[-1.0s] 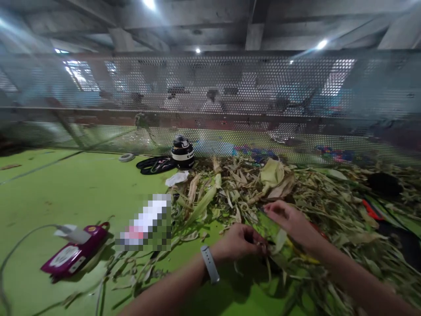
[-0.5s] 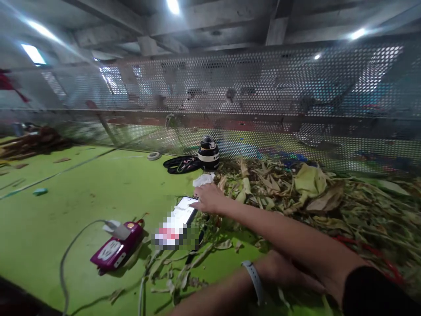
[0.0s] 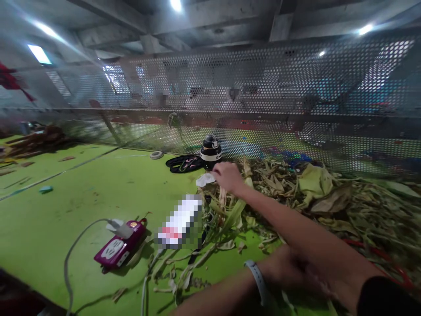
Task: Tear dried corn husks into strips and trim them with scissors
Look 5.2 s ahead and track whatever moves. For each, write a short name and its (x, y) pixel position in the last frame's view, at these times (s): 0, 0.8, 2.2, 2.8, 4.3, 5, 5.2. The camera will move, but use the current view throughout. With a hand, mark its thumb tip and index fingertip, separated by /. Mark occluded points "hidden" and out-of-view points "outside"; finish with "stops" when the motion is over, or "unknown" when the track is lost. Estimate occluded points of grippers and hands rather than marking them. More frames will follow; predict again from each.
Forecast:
pale green corn husk strips: hidden (316, 258) (309, 246) (315, 246) (311, 238) (309, 243) (307, 239)
left hand: (341, 291)/(334, 280) (315, 244)/(306, 239) (299, 229)/(290, 221) (311, 239)/(296, 229) (321, 241)/(302, 233) (322, 250)/(300, 240) (318, 243)/(297, 235)
right hand: (213, 173)/(214, 175) (322, 233)/(320, 230) (337, 259)/(313, 249) (323, 233)/(315, 229) (313, 233)/(311, 237) (312, 234)/(309, 240) (311, 231)/(309, 236)

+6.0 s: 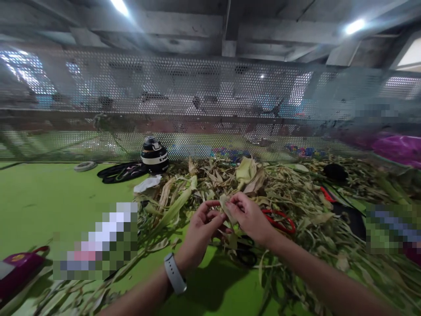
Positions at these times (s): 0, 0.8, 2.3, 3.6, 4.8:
pale green corn husk strips: (227, 212) (226, 219) (220, 224) (222, 228) (225, 223)
left hand: (228, 213)/(222, 207) (224, 212)/(220, 208) (215, 206)/(212, 200) (222, 212)/(219, 206) (222, 211)/(220, 206)
right hand: (228, 204)/(229, 207) (229, 207)/(223, 197) (230, 222)/(223, 219) (228, 234)/(212, 210) (230, 205)/(224, 204)

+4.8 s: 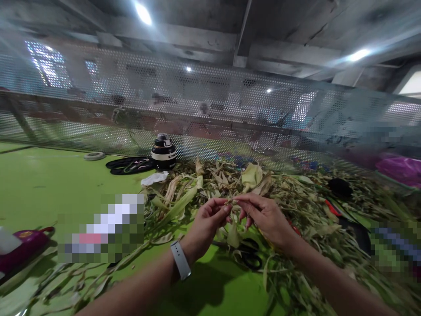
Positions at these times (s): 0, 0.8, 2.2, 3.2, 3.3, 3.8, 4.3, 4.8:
pale green corn husk strips: (234, 221) (234, 220) (238, 220) (250, 234) (249, 235) (251, 240) (234, 212) (236, 220)
left hand: (231, 208)/(229, 204) (232, 208)/(226, 206) (234, 218)/(241, 220) (249, 241)/(255, 246) (246, 235)/(256, 242) (255, 248)/(255, 253) (235, 214)/(235, 216) (242, 220)/(239, 227)
right hand: (241, 203)/(233, 202) (239, 205)/(237, 208) (237, 205)/(236, 207) (251, 186)/(253, 190) (250, 186)/(252, 191) (247, 190)/(248, 188) (254, 192)/(252, 190) (247, 197)/(253, 207)

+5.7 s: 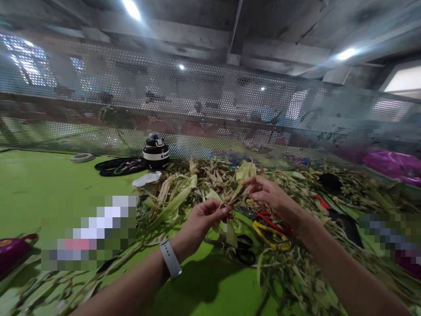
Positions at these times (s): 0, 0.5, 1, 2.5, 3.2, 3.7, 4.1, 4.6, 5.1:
pale green corn husk strips: (230, 209) (227, 207) (222, 206) (234, 221) (240, 232) (233, 223) (225, 209) (219, 205) (216, 212)
left hand: (230, 210)/(229, 213) (230, 207)/(231, 207) (224, 201)/(223, 201) (239, 223)/(229, 237) (245, 229)/(248, 249) (232, 214)/(233, 226) (226, 206)/(231, 213) (222, 203)/(225, 202) (216, 195)/(217, 201)
right hand: (248, 194)/(243, 187) (233, 196)/(241, 207) (230, 211)/(234, 216) (239, 194)/(241, 186) (225, 210)/(226, 216) (231, 207)/(242, 215) (238, 194)/(241, 200) (221, 217)/(224, 227) (225, 210)/(229, 216)

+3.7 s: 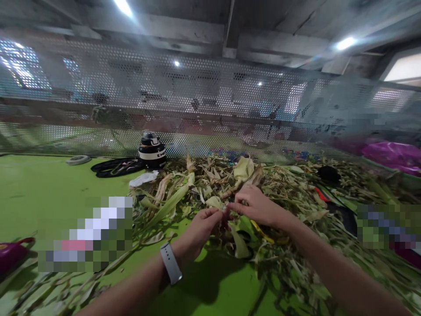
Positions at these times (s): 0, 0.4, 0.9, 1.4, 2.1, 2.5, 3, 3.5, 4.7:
pale green corn husk strips: (230, 219) (222, 205) (216, 201) (212, 209) (215, 200) (226, 209) (230, 226) (230, 218) (232, 229)
left hand: (229, 210)/(230, 222) (223, 202)/(228, 209) (218, 200)/(222, 199) (212, 191)/(214, 198) (219, 198)/(218, 197) (231, 209)/(228, 217) (239, 230)/(231, 237) (238, 225)/(234, 229) (238, 222)/(234, 232)
right hand: (227, 203)/(239, 211) (234, 190)/(238, 195) (218, 213)/(221, 223) (221, 207)/(226, 213) (222, 211)/(227, 217) (228, 191)/(235, 203) (222, 204)/(222, 206) (229, 194)/(225, 198) (226, 201)/(229, 203)

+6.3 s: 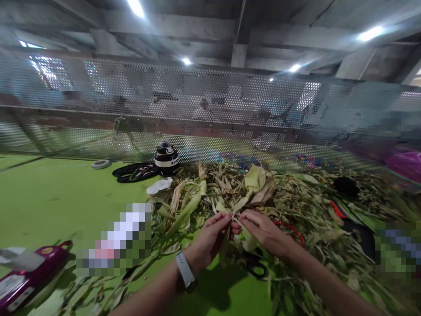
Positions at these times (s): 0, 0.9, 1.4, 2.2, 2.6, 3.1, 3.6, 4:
pale green corn husk strips: (234, 219) (243, 230) (241, 228) (244, 231) (240, 219) (243, 222) (245, 229) (244, 227)
left hand: (233, 217)/(233, 221) (238, 223)/(239, 224) (235, 220)/(239, 217) (241, 225)/(248, 225) (238, 219)/(244, 217) (248, 232)/(242, 246) (238, 227)/(247, 230) (237, 229)/(248, 232)
right hand: (241, 220)/(239, 228) (242, 221)/(240, 224) (242, 226)/(243, 225) (240, 232)/(231, 232) (247, 219)/(236, 207) (248, 213)/(241, 221) (249, 206)/(244, 213) (246, 208)/(241, 215)

